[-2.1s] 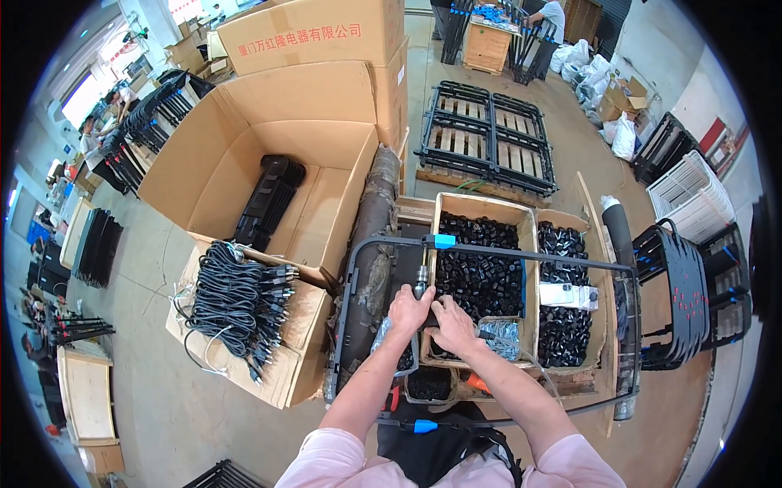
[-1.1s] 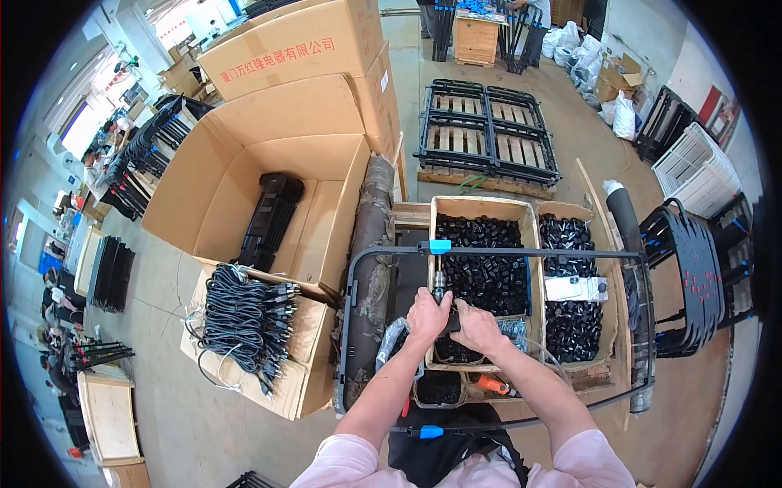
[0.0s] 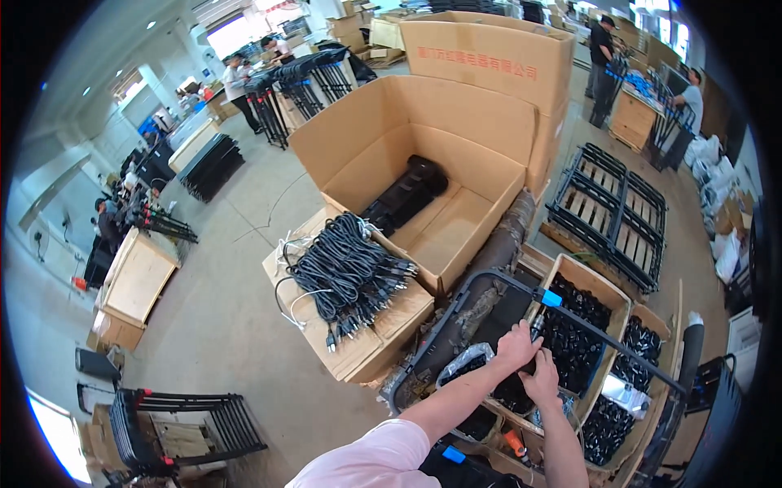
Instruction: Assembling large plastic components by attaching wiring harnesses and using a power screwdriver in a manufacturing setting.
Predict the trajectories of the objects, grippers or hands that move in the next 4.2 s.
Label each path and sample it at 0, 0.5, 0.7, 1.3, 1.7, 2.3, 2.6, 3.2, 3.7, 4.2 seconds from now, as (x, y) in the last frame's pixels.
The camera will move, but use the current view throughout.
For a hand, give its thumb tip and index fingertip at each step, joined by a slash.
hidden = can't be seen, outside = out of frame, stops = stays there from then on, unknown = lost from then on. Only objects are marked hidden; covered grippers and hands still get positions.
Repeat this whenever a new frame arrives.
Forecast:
pneumatic power screwdriver: (533, 338) (532, 340) (529, 349) (466, 473) (416, 471) (418, 463) (420, 460) (420, 456) (416, 457) (425, 468)
left hand: (543, 340)/(524, 331) (542, 342)/(522, 333) (539, 349)/(519, 340) (474, 482)/(464, 469) (423, 469)/(418, 472) (426, 462)/(418, 462) (428, 459)/(419, 458) (428, 457)/(421, 455) (422, 460)/(415, 460) (433, 469)/(428, 470)
right hand: (523, 375)/(536, 351) (522, 378)/(535, 356) (518, 385)/(533, 363) outside/(474, 484) outside/(427, 481) outside/(431, 474) outside/(436, 469) (407, 487)/(422, 476) outside/(418, 479) outside/(435, 487)

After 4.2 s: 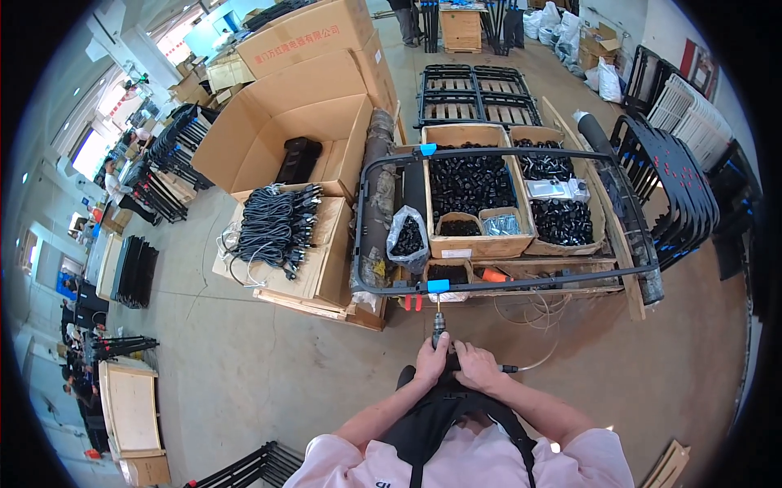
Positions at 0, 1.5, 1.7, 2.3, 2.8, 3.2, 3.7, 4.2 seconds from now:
pneumatic power screwdriver: (439, 339) (439, 329) (441, 331) (440, 342) (518, 343) (583, 288) (584, 288) (609, 254)
black threaded leveling foot: hidden hidden hidden hidden hidden hidden (537, 244) (563, 189)
left hand: (444, 333)/(445, 344) (447, 325)/(443, 335) (448, 328)/(445, 338) (446, 344)/(445, 353) (504, 330)/(501, 327) (551, 245)/(547, 243) (539, 250)/(536, 243) (567, 189)/(564, 192)
right hand: (456, 374)/(460, 348) (455, 365)/(457, 343) (461, 367)/(458, 347) (457, 379)/(455, 356) (516, 367)/(531, 345) (579, 309)/(590, 294) (579, 315)/(579, 303) (541, 245)/(541, 244)

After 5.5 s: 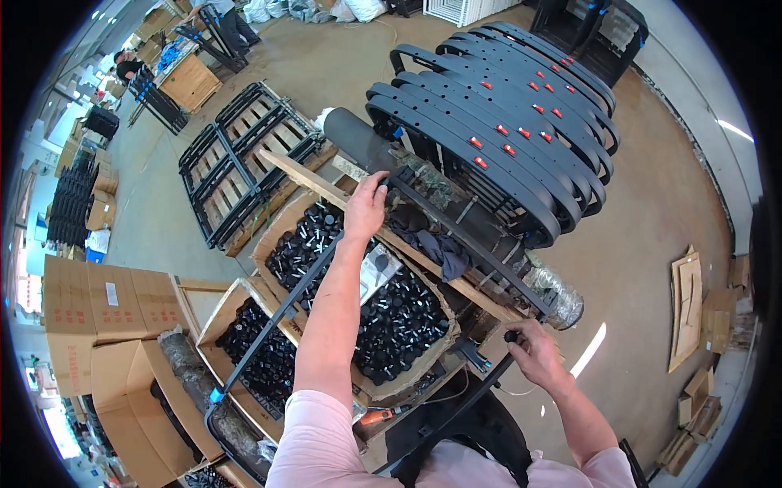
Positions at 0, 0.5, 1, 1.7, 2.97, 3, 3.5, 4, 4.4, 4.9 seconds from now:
black threaded leveling foot: (512, 337) (551, 325) (547, 323) (547, 313) (546, 318) stops
left hand: (383, 186)/(386, 172) (382, 184)/(379, 167) (387, 184)/(391, 174) (384, 186)/(384, 174) (381, 186)/(379, 169) (379, 186)/(375, 167) (325, 177)/(305, 172) (365, 176)/(344, 184) (406, 184)/(396, 174) (288, 234)/(285, 235)
right hand: (512, 349)/(510, 330) (548, 334)/(549, 318) (552, 333)/(550, 318) (541, 320)/(555, 310) (549, 333)/(555, 320) (549, 333)/(555, 320) (537, 327)/(554, 321) (542, 326)/(558, 319) (547, 317)/(562, 314) (546, 312)/(563, 309)

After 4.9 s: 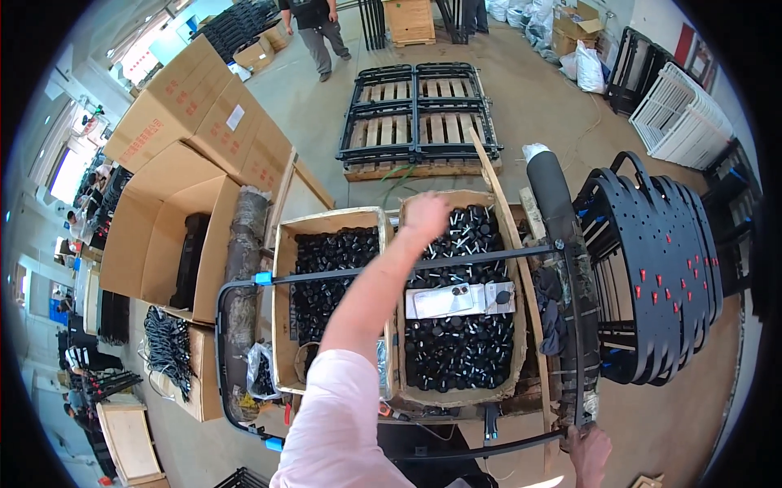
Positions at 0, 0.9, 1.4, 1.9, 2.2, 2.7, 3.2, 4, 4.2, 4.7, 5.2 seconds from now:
black threaded leveling foot: hidden (502, 300) (502, 300) (432, 269) (416, 260) (414, 253) (399, 242) (403, 250) (404, 246) (397, 241) (416, 253)
black threaded leveling foot: hidden hidden (429, 218) (392, 298) (349, 371) (342, 407) (364, 440) (400, 459) (401, 456) (417, 456) (419, 457)
left hand: (450, 215)/(445, 213) (424, 231)/(422, 228) (428, 226)/(427, 225) (388, 295)/(400, 295) (358, 369)/(359, 364) (345, 413)/(347, 401) (363, 448)/(364, 432) (402, 470)/(413, 461) (403, 464)/(414, 457) (417, 467)/(424, 460) (414, 470)/(427, 455)
right hand: (575, 431)/(585, 437) (526, 393)/(538, 390) (507, 314)/(515, 317) (423, 282)/(420, 259) (406, 272)/(401, 256) (389, 260)/(413, 254) (381, 249)/(394, 241) (387, 259)/(402, 252) (383, 256)/(403, 248) (377, 246)/(402, 241) (417, 259)/(418, 251)

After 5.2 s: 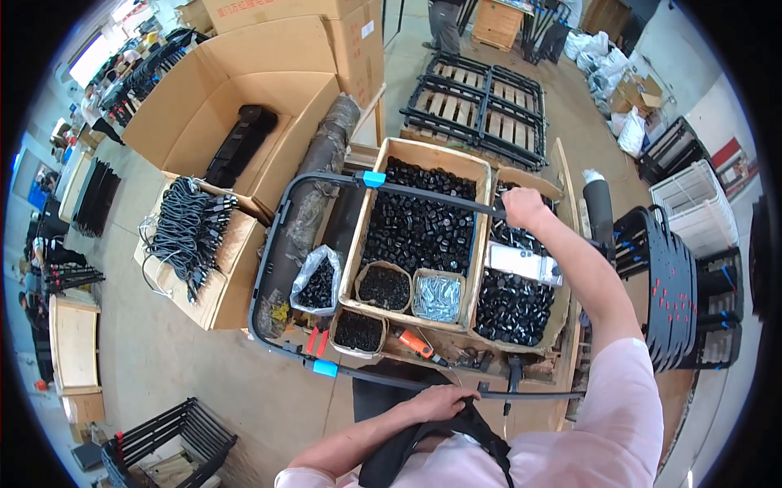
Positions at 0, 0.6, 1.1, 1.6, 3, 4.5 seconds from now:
bundled black power cord: hidden hidden hidden hidden (166, 256) (330, 327)
left hand: (463, 411)/(476, 397) (465, 404)/(474, 388) (478, 403)/(480, 393) (470, 397)/(472, 372) (180, 239)/(185, 258) (321, 342)/(339, 348)
right hand: (513, 213)/(513, 208) (510, 207)/(509, 206) (504, 205)/(505, 203) (494, 205)/(496, 197) (497, 400)/(510, 392) (477, 401)/(480, 392)

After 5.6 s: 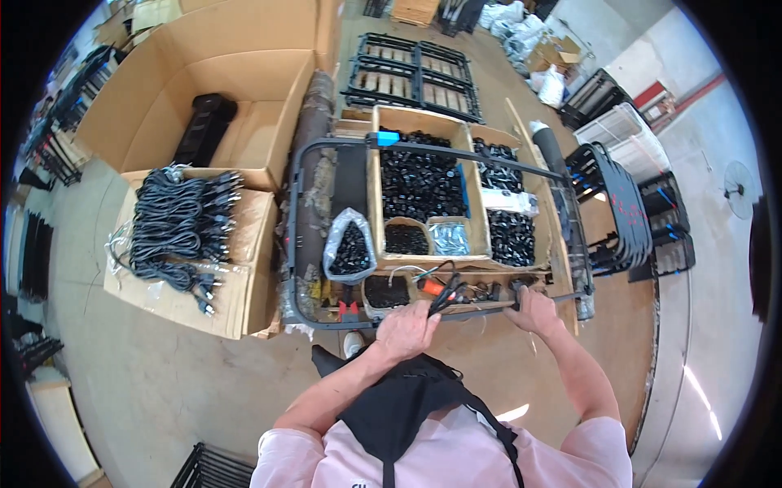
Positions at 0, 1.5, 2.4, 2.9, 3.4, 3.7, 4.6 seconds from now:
bundled black power cord: (442, 296) (440, 287) (443, 283) (440, 283) (460, 282) (467, 301) (524, 329)
left hand: (436, 316)/(425, 311) (438, 306)/(427, 298) (436, 308)/(425, 300) (436, 308)/(426, 298) (443, 305)/(445, 316) (454, 312)/(460, 331) (505, 315)/(503, 304)
right hand: (510, 304)/(525, 306) (525, 317)/(528, 308) (517, 316)/(521, 301) (503, 306)/(516, 298) (483, 226)/(469, 230) (533, 187)/(527, 190) (528, 345)/(515, 334)

